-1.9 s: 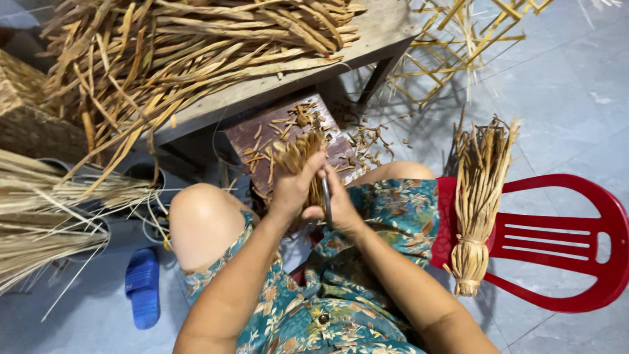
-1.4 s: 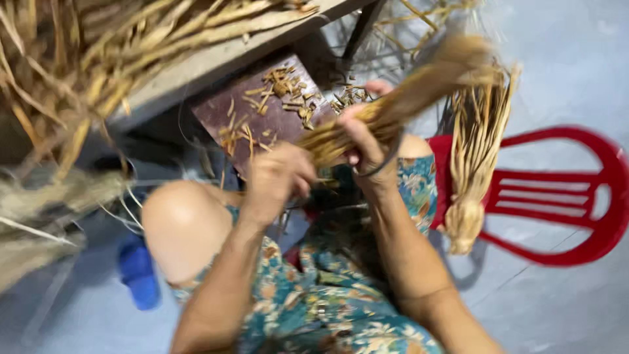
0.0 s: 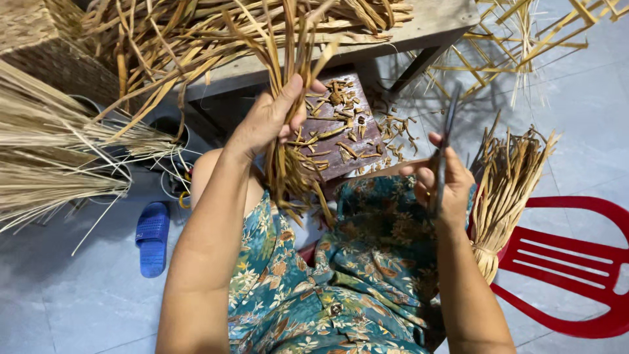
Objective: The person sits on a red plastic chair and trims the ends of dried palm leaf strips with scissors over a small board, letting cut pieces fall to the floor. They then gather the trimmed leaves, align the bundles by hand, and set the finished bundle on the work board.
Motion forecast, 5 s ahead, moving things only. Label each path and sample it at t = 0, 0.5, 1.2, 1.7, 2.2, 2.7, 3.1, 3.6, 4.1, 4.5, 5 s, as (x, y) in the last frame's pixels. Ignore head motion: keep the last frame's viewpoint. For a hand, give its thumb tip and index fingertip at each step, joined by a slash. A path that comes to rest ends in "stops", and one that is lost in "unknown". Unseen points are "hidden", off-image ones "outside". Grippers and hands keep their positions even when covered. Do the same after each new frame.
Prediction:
loose bunch of dried leaf strips: (289, 113) (304, 123) (300, 122) (302, 124) (304, 124) (296, 126) (296, 129) (288, 123) (297, 128) (285, 125) (288, 133)
metal scissors: (442, 152) (370, 141) (368, 142) (368, 148) (372, 152) (386, 142) (383, 143) (414, 145) (369, 154) (404, 146) (392, 143)
left hand: (295, 78)/(320, 92) (311, 101)/(336, 111) (319, 113)/(323, 115) (329, 126)/(331, 125) (330, 126)/(335, 119) (319, 124)/(321, 129) (321, 132)/(320, 136) (308, 114)/(308, 122) (320, 125)/(315, 138) (301, 120)/(298, 132) (301, 139)/(297, 144)
right hand: (415, 172)/(427, 138) (356, 172)/(364, 129) (355, 169)/(368, 130) (357, 179)/(365, 144) (359, 181)/(367, 150) (369, 171)/(381, 132) (366, 168)/(382, 134) (390, 161)/(399, 141) (353, 182)/(368, 150) (385, 169)/(382, 152) (392, 158)/(374, 151)

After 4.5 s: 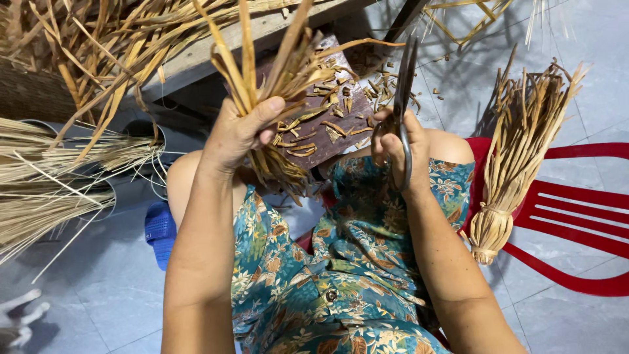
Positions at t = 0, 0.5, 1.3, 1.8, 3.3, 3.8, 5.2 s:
loose bunch of dried leaf strips: (262, 108) (266, 118) (261, 113) (264, 115) (272, 112) (285, 116) (281, 121)
metal scissors: (400, 110) (386, 108) (444, 133) (358, 127) (376, 117) (374, 123) (380, 117)
left hand: (278, 100)/(279, 112) (281, 122)/(279, 127) (279, 102)/(278, 113) (291, 106)/(294, 95) (284, 102)/(277, 63) (296, 114)/(301, 86) (286, 123)/(289, 113)
right hand: (380, 139)/(377, 119) (387, 127)/(368, 118) (410, 160)/(412, 120) (345, 153)/(349, 125) (359, 136)/(364, 116) (356, 141)/(360, 109) (369, 133)/(365, 117)

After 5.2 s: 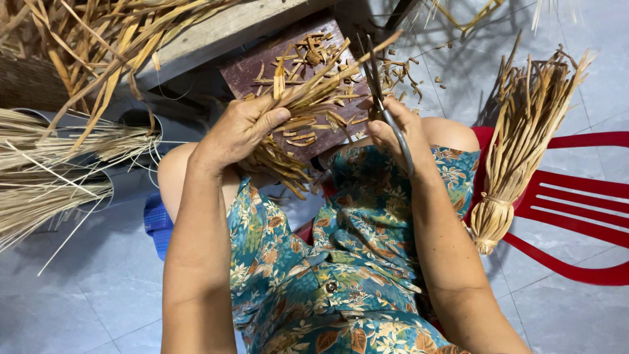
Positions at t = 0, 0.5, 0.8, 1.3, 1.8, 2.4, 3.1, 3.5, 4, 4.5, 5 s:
loose bunch of dried leaf strips: (280, 110) (252, 128) (252, 132) (277, 140) (165, 139) (168, 145) (185, 129) (195, 119) (236, 106) (253, 99) (195, 112)
metal scissors: (381, 106) (391, 101) (333, 141) (355, 108) (312, 154) (312, 119) (384, 76) (380, 60) (422, 54) (354, 75) (329, 96)
pile of leaf clippings: (319, 74) (319, 74) (319, 74) (319, 74) (319, 74) (308, 81) (320, 86) (313, 78) stops
left hand: (285, 112)/(288, 102) (222, 129)/(261, 113) (221, 135)/(263, 121) (256, 137)/(294, 131) (99, 149)/(159, 61) (138, 130)/(172, 121) (154, 76)/(167, 84) (184, 74)/(189, 76) (251, 72)/(249, 70) (262, 56)/(263, 58) (153, 61)/(154, 65)
right hand: (370, 122)/(366, 106) (386, 115)/(368, 108) (348, 158)/(318, 150) (368, 108)/(339, 118) (304, 159)/(304, 138) (305, 130)/(308, 117) (361, 82)/(381, 73) (362, 68)/(380, 52) (386, 70)/(401, 40) (322, 109)/(332, 80) (316, 118)/(320, 97)

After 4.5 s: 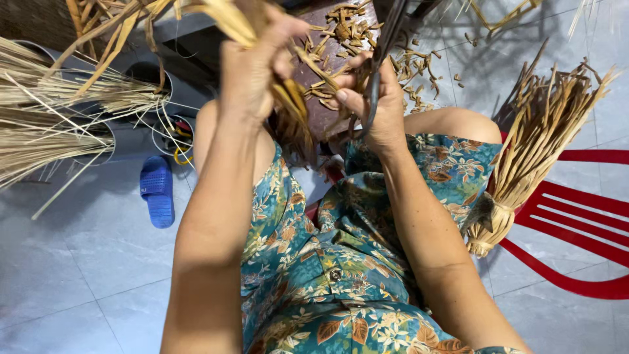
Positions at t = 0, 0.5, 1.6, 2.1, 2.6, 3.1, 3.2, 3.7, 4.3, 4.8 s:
loose bunch of dried leaf strips: (273, 69) (208, 75) (146, 91) (150, 88) (155, 96) (152, 90) (148, 90) (152, 92) stops
metal scissors: (378, 59) (346, 80) (375, 79) (352, 58) (331, 88) (328, 70) (329, 66) (328, 79) (348, 68) (344, 67)
pile of leaf clippings: (339, 49) (339, 49) (384, 35) (405, 65) (408, 83) stops
left hand: (290, 23)/(289, 26) (171, 12)/(171, 17) (99, 56)/(108, 42) (99, 57)/(109, 48) (66, 47)/(84, 53) (56, 44)/(67, 54) (54, 42)/(68, 56) (63, 48)/(77, 58) (60, 44)/(72, 43) (64, 39)/(79, 38)
right hand: (340, 90)/(355, 61) (329, 100)/(337, 79) (368, 70)/(374, 57) (347, 53)/(352, 46) (321, 87)/(338, 73) (303, 80)/(327, 63) (306, 76)/(328, 60) (309, 94)/(335, 76) (330, 92)/(354, 62) (330, 96)/(345, 62)

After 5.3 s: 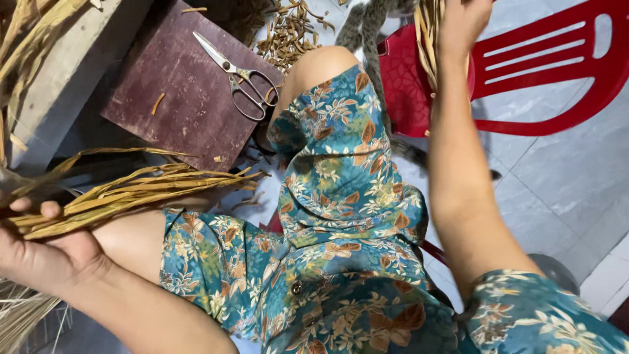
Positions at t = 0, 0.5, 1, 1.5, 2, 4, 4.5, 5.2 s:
loose bunch of dried leaf strips: (98, 200) (95, 198) (98, 200) (93, 202) (56, 204) (159, 91) (161, 64) (189, 131)
tied bundle of dried leaves: (436, 60) (439, 54) (417, 42) (436, 52) (395, 19) stops
left hand: outside outside outside/(5, 200) outside/(2, 191) (55, 185)/(75, 166) unknown

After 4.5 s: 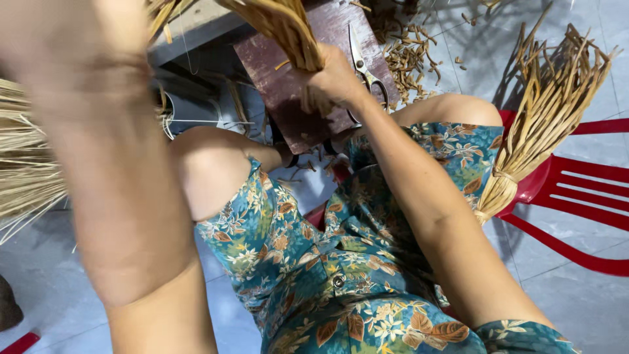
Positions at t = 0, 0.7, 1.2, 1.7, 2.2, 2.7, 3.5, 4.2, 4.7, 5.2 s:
loose bunch of dried leaf strips: (285, 29) (282, 98) (293, 53) (243, 34) (271, 35) (270, 31) (332, 74) (252, 18) (181, 45) (244, 10)
metal scissors: (362, 71) (362, 71) (362, 71) (363, 73) outside outside outside stops
right hand: (294, 78)/(297, 64) (329, 79)/(327, 71) (396, 66)/(404, 55) (369, 91)/(377, 77) outside outside (354, 69)/(358, 49) outside outside outside

